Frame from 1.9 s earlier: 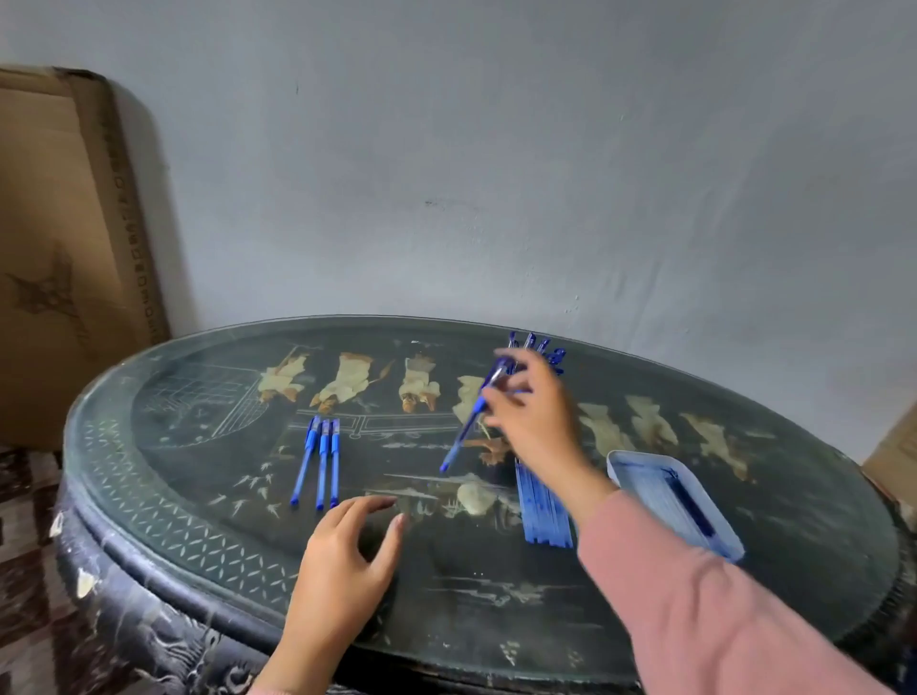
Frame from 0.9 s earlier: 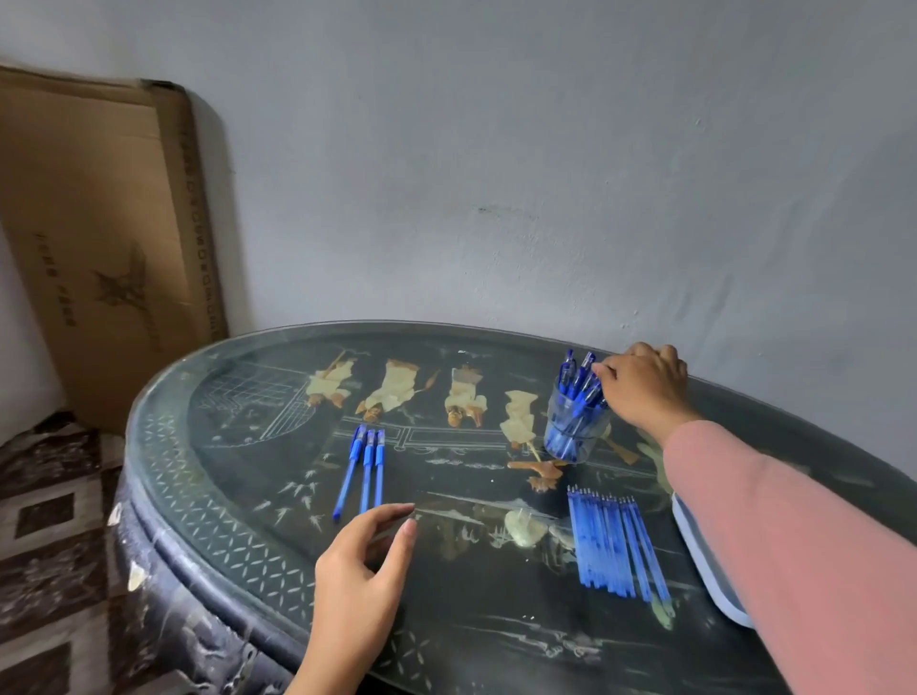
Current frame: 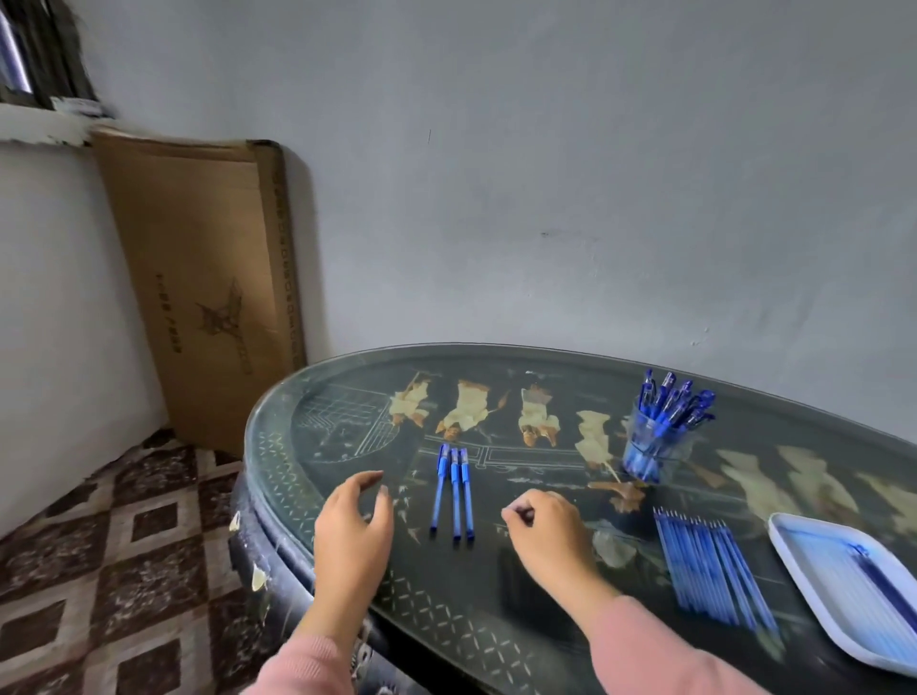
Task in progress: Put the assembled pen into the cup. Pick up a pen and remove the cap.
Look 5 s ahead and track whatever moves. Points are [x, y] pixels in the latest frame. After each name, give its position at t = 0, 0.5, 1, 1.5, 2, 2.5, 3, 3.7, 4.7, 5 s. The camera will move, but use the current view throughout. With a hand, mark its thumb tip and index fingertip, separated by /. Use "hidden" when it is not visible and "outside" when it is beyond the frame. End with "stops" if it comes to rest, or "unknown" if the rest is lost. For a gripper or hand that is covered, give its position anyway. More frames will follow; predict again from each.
blue ballpoint pen: [467, 494] [469, 484] [566, 543] [648, 616] [669, 639] [680, 641] [703, 632] [691, 637] stops
clear pen cap with blue clip: [464, 457] [459, 455] [536, 512] [586, 590] [596, 598] [607, 608] [571, 579] hidden hidden hidden
small silver pen tip: hidden hidden hidden hidden hidden hidden [634, 589] [619, 611] hidden hidden
left hand: [383, 492]/[383, 476] [385, 497]/[381, 477] [443, 543]/[443, 510] [591, 611]/[599, 594] [614, 610]/[605, 618] [605, 589]/[589, 630] [571, 591]/[575, 584] [625, 621]/[621, 617] [652, 624]/[632, 607] [630, 613]/[616, 617]
right hand: [509, 509]/[507, 524] [478, 507]/[484, 528] [594, 586]/[598, 592] [662, 633]/[665, 627] [643, 643]/[641, 639] [655, 640]/[646, 637] [673, 635]/[673, 632] [666, 635]/[652, 632] [656, 638]/[652, 628] [654, 638]/[651, 627]

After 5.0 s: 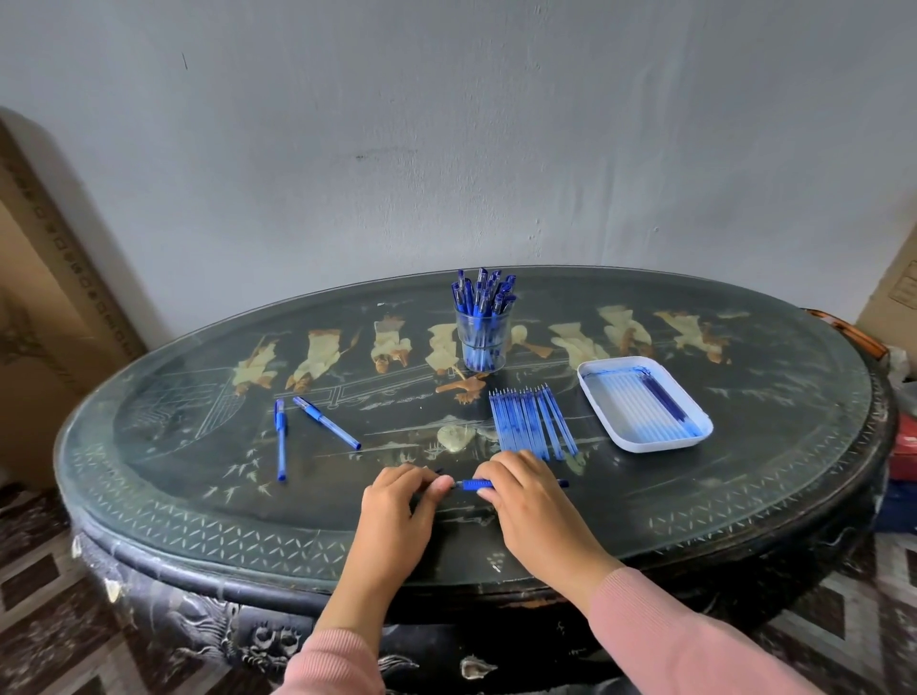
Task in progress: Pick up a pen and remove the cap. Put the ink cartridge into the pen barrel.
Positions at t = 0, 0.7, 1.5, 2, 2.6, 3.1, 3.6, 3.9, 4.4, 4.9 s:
blue ballpoint pen: [503, 484] [506, 483] [501, 483] [486, 440] [478, 468] [480, 468] [377, 405] [361, 407] [370, 409] [369, 410]
pale blue ink cartridge: hidden hidden hidden hidden [478, 414] [490, 361] [508, 392] [493, 428] stops
left hand: [447, 483]/[444, 490] [410, 477]/[410, 472] [415, 504]/[419, 478] [471, 499]/[455, 471] [485, 513]/[477, 498] [484, 513]/[477, 498] [393, 452]/[385, 439] [372, 448]/[366, 440] [380, 452]/[372, 442] [380, 453]/[371, 443]
right hand: [483, 495]/[478, 487] [488, 490]/[482, 486] [485, 491]/[482, 487] [478, 441]/[482, 431] [480, 414]/[479, 417] [513, 343]/[506, 330] [517, 360]/[518, 352] [493, 401]/[497, 407] [492, 406]/[497, 408] [489, 393]/[495, 393]

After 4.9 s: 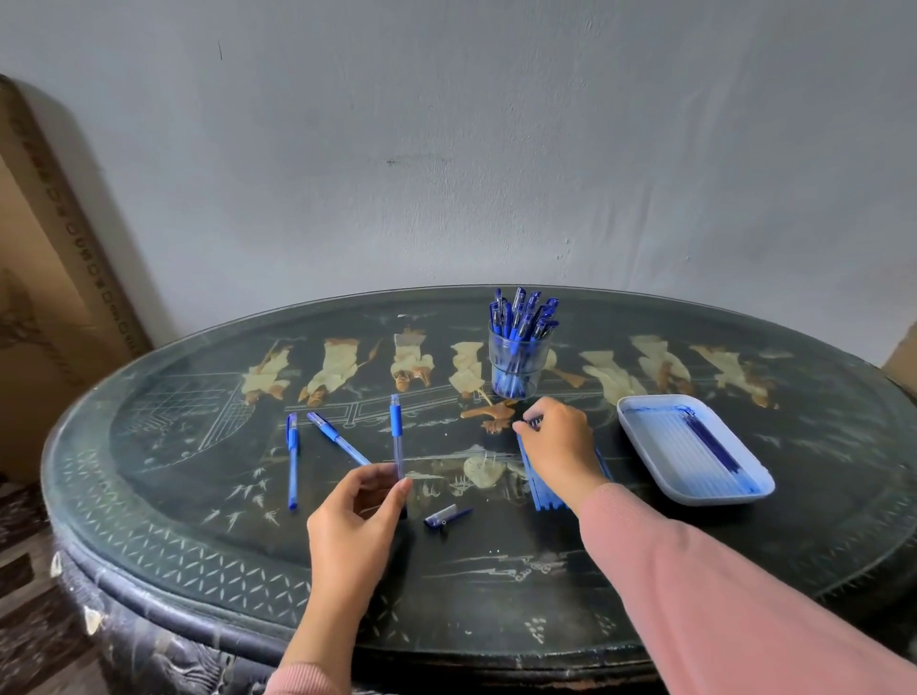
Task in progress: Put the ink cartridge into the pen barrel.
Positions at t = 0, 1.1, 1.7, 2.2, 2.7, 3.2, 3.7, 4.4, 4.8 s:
blue ballpoint pen: [397, 438] [505, 473] [504, 476] [511, 484] [513, 493] [507, 490] [364, 465] [365, 479] [372, 482]
small silver pen tip: hidden hidden hidden hidden hidden hidden hidden [437, 482] [373, 429]
dark blue ink cartridge: hidden [706, 434] [697, 433] [582, 371] [553, 376] [513, 413] [361, 451] [366, 469] hidden
left hand: [407, 488]/[397, 476] [513, 542]/[508, 525] [511, 542]/[505, 527] [512, 547]/[509, 532] [515, 549]/[514, 535] [509, 544]/[508, 530] [374, 516]/[369, 503] [368, 530]/[366, 517] [369, 533]/[369, 520]
right hand: [522, 425]/[528, 425] [738, 467]/[736, 462] [731, 465]/[729, 456] [562, 403]/[553, 409] [539, 409]/[535, 412] [518, 453]/[514, 452] [497, 523]/[490, 525] [435, 490]/[433, 489] [379, 429]/[375, 424]

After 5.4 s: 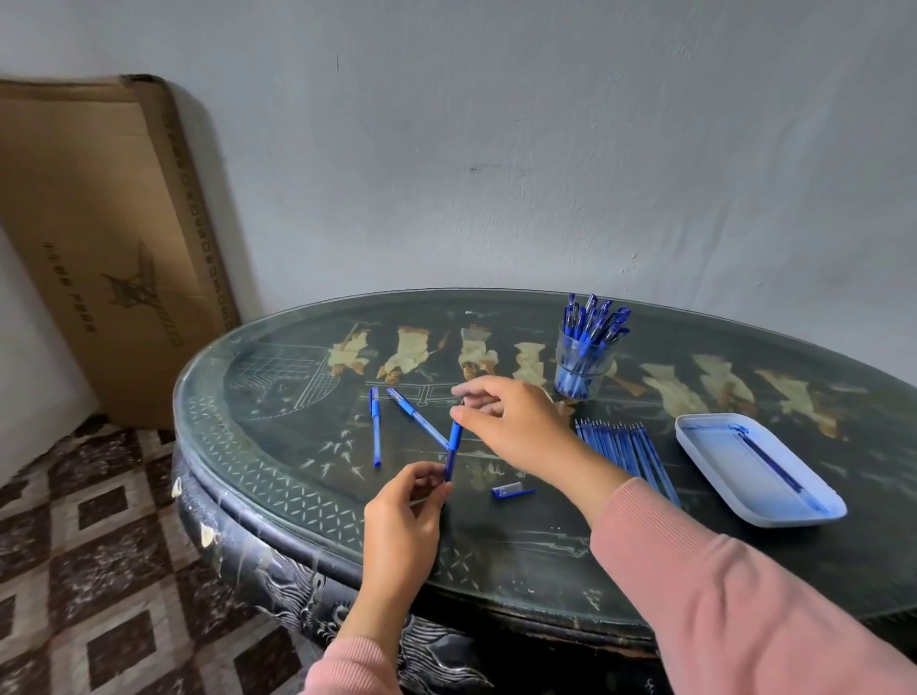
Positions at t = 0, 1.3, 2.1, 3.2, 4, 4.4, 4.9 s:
blue ballpoint pen: [453, 449] [451, 451] [450, 456] [454, 450] [455, 447] [452, 446] [509, 391]
clear pen cap with blue clip: [510, 492] [510, 492] [510, 492] [503, 452] [459, 406] [455, 408] [530, 345]
right hand: [452, 412]/[451, 400] [455, 412]/[446, 404] [449, 416]/[448, 422] [501, 463]/[500, 451] [452, 415]/[464, 404] [448, 413]/[464, 408] [515, 370]/[529, 335]

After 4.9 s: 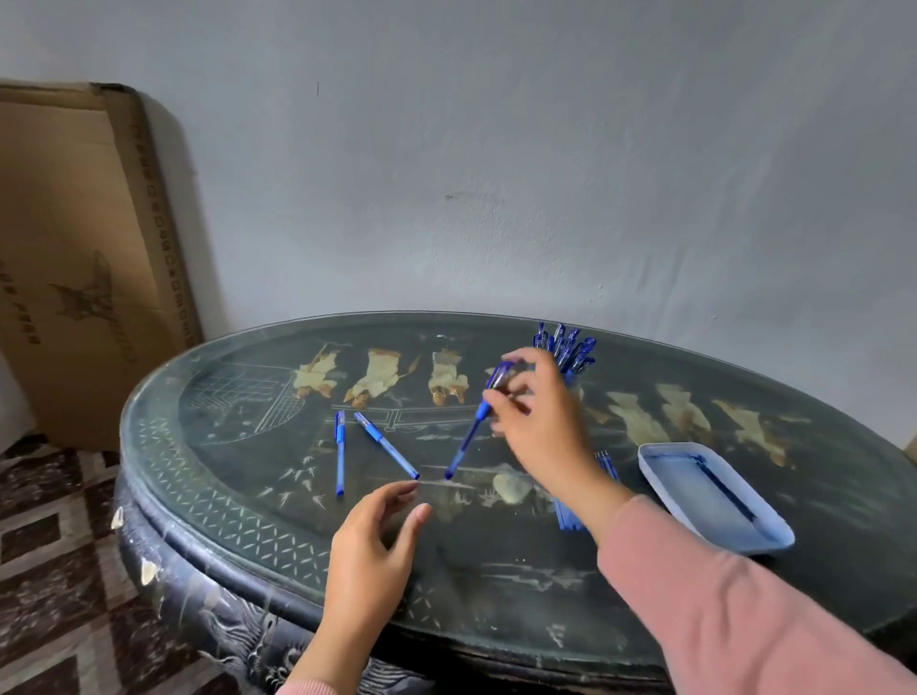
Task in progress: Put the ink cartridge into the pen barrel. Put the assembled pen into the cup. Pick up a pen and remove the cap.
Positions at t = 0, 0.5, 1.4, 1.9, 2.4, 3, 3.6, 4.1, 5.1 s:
blue ballpoint pen: [477, 420] [591, 309] hidden hidden hidden hidden hidden hidden hidden
blue ballpoint pen: [387, 446] [387, 446] [387, 446] [386, 445] [402, 451] [521, 561] [543, 556] [548, 559] [563, 548]
clear pen cap with blue clip: [499, 375] [612, 272] hidden hidden hidden hidden hidden hidden hidden
clear pen cap with blue clip: [362, 421] [362, 421] [362, 421] [360, 420] [373, 428] [467, 547] [489, 550] [498, 553] [471, 530]
left hand: [423, 516]/[419, 494] [408, 501]/[409, 485] [401, 500]/[403, 486] [392, 500]/[395, 486] [389, 497]/[394, 485] [467, 554]/[469, 549] [485, 559]/[486, 548] [496, 555]/[489, 552] [456, 517]/[467, 532]
right hand: [484, 399]/[497, 366] [605, 285]/[618, 269] [547, 369]/[537, 363] [399, 467]/[413, 459] [426, 466]/[429, 477] [568, 588]/[569, 587] [529, 559]/[524, 552] [526, 557]/[517, 557] [544, 548]/[533, 545]

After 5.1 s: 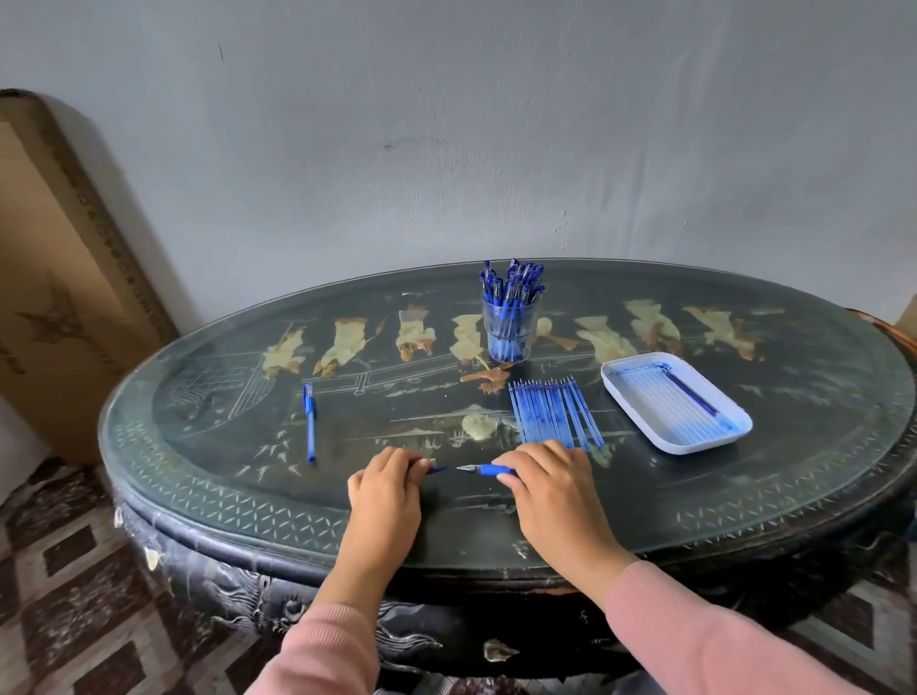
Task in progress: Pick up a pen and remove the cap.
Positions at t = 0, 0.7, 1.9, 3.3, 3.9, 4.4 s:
small silver pen tip: [466, 467] [466, 470] [468, 479] [457, 477] [433, 467] [417, 457]
left hand: [419, 462]/[431, 473] [411, 464]/[396, 477] [462, 480]/[465, 489] [471, 490]/[461, 461] [431, 470]/[435, 470] [411, 463]/[419, 461]
right hand: [505, 475]/[496, 474] [499, 487]/[496, 477] [500, 478]/[492, 482] [495, 484]/[489, 479] [498, 485]/[488, 471] [530, 505]/[479, 465]

